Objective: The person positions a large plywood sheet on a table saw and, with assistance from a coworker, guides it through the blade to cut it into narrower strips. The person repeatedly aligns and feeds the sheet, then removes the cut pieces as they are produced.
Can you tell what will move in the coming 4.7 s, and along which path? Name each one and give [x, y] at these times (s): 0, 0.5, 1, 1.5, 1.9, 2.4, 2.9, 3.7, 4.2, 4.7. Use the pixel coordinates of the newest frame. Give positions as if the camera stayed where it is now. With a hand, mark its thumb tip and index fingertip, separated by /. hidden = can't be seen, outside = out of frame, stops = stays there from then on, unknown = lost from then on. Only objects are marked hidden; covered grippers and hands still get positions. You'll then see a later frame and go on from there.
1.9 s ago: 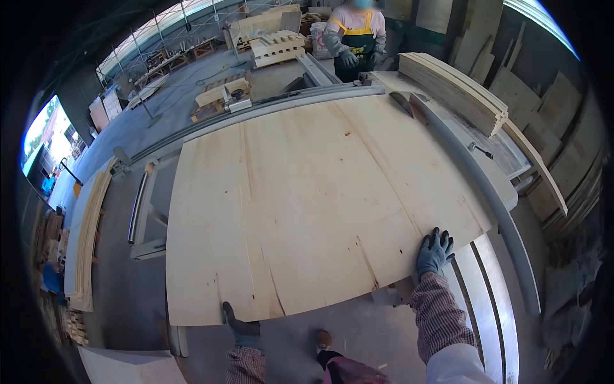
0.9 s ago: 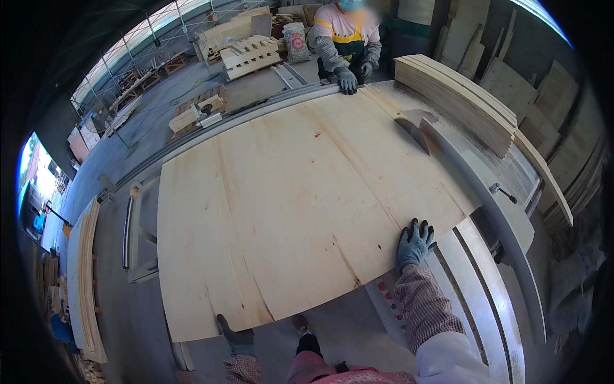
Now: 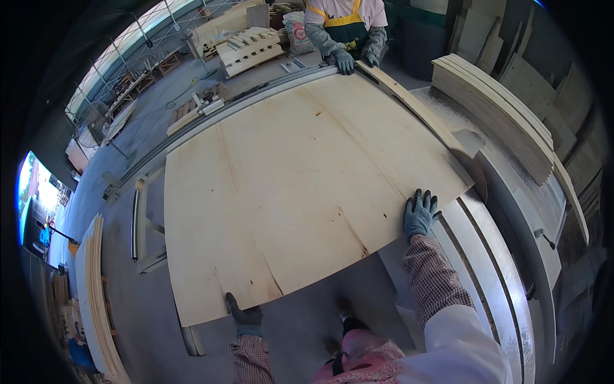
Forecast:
large plywood sheet: [305, 178] [288, 195] [262, 203] [283, 197] [290, 177] [292, 176] [296, 169] [330, 145] [324, 148] [321, 146]
left hand: [228, 298]/[235, 288] [228, 307]/[234, 297] [233, 309]/[236, 302] [244, 316]/[250, 308] [222, 330]/[231, 312] [227, 331]/[244, 322] [230, 323]/[248, 311] [252, 300]/[266, 287] [255, 296]/[267, 281] [251, 287]/[265, 273]
right hand: [410, 203]/[420, 192] [407, 214]/[416, 203] [406, 210]/[415, 199] [415, 210]/[422, 198] [418, 208]/[423, 194] [424, 208]/[428, 192] [433, 202]/[436, 187] [454, 183]/[459, 171] [436, 187]/[440, 173] [431, 180]/[435, 168]

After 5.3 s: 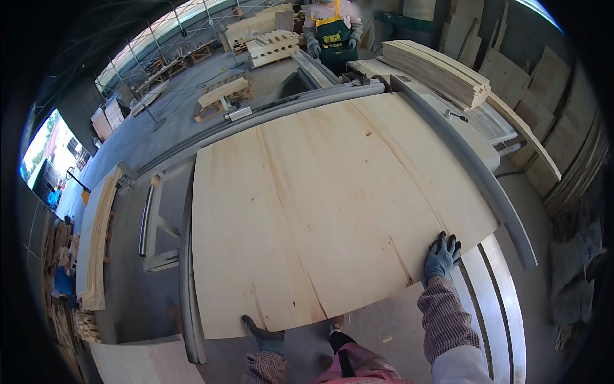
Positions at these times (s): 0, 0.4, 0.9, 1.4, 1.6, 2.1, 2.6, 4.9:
large plywood sheet: [331, 204] [334, 207] [334, 209] [333, 209] [331, 209] [330, 213] [321, 216] [319, 234]
left hand: [241, 316]/[255, 303] [241, 314]/[251, 301] [243, 313]/[252, 302] [241, 313]/[251, 302] [241, 313]/[250, 301] [242, 311]/[252, 302] [239, 309]/[249, 302] [209, 332]/[196, 338]

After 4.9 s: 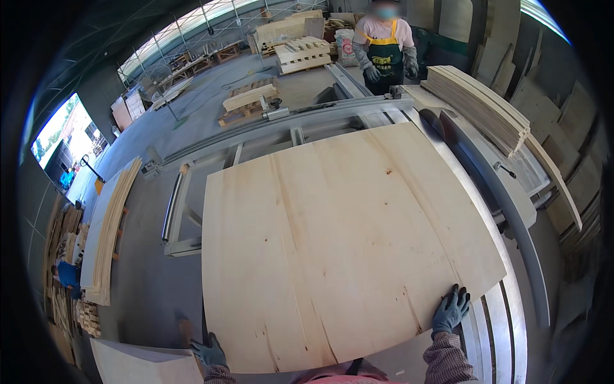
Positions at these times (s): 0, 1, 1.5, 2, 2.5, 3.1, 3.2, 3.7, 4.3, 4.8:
large plywood sheet: [345, 243] [347, 233] [366, 219] [375, 209] [373, 208] [372, 209] [371, 211] [372, 213] [369, 217] [368, 219]
left hand: [211, 336]/[195, 340] [225, 330]/[228, 334] [231, 322]/[232, 325] [241, 308]/[241, 313] [243, 308]/[245, 312] [244, 308]/[247, 310] [244, 309]/[246, 310] [245, 305]/[247, 305] stops
right hand: [448, 298]/[458, 286] [461, 291]/[470, 279] [475, 274]/[485, 266] [467, 278]/[477, 265] [467, 269]/[475, 258] [464, 260]/[472, 250] [464, 259]/[472, 249] [467, 256]/[474, 247] stops

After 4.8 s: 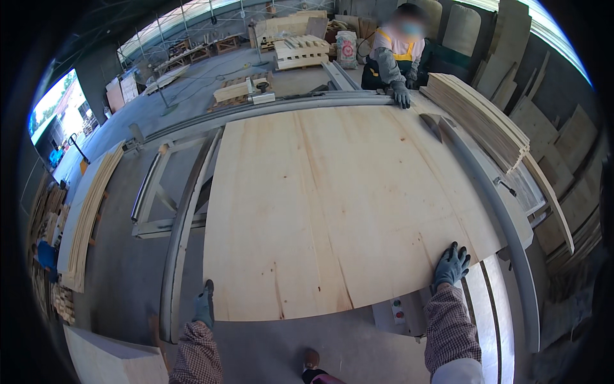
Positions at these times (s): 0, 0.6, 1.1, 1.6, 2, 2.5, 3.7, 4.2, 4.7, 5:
large plywood sheet: [345, 204] [357, 207] [355, 207] [347, 203] [337, 208] [314, 223] [327, 237] [335, 299] [344, 329] [360, 319]
left hand: [208, 282]/[214, 291] [204, 280]/[205, 286] [201, 281]/[205, 284] [199, 276]/[205, 281] [200, 278]/[205, 285] [198, 301]/[204, 312] [218, 344]/[226, 345] outside outside outside
right hand: [448, 250]/[455, 244] [444, 253]/[452, 246] [443, 257]/[451, 249] [440, 256]/[448, 248] [436, 264]/[447, 257] [421, 281]/[433, 272] [445, 301]/[455, 292] [450, 353]/[462, 342] [453, 377]/[470, 368] [463, 374]/[479, 365]

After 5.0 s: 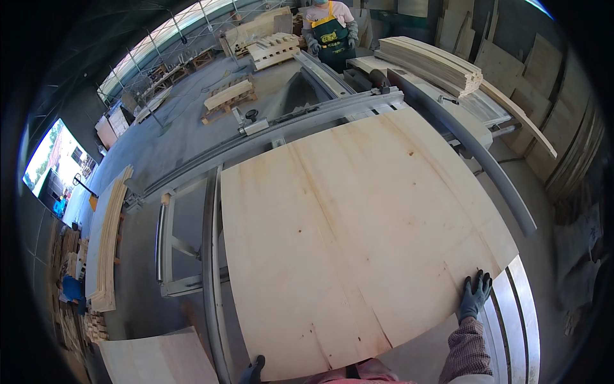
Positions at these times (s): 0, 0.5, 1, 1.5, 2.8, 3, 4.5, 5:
large plywood sheet: [357, 235] [372, 221] [371, 209] [368, 190] [361, 164] [359, 164] [358, 157] [353, 159]
left hand: [273, 374]/[260, 355] [275, 351]/[276, 349] [290, 365]/[274, 339] [275, 311]/[279, 313] [275, 264]/[281, 269] [274, 264]/[280, 267] [263, 248]/[269, 255] [262, 247]/[269, 253]
right hand: [468, 282]/[482, 271] [480, 268]/[494, 261] [469, 264]/[481, 252] unknown

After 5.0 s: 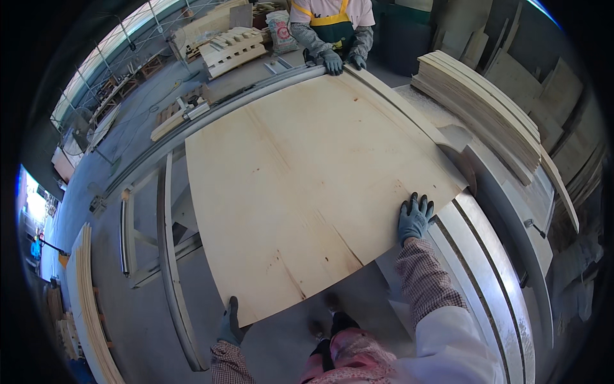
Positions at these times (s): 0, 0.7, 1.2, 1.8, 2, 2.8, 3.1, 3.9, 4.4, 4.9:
large plywood sheet: [315, 184] [288, 230] [294, 237] [310, 238] [307, 237] [303, 218] [307, 193] [323, 166] stops
left hand: [231, 298]/[240, 300] [243, 347]/[247, 346] [251, 350]/[256, 348] [251, 365]/[257, 361] [251, 371]/[258, 367] [248, 344]/[255, 343] [237, 327]/[244, 329] [265, 297]/[267, 296] [259, 294]/[268, 298] [259, 292]/[265, 295]
right hand: [405, 206]/[416, 196] [402, 252]/[411, 239] [402, 254]/[410, 240] [408, 264]/[416, 249] [410, 270]/[420, 253] [417, 255]/[424, 238] [414, 238]/[421, 221] [428, 207]/[433, 193] [416, 205]/[426, 193] [411, 199]/[416, 188]

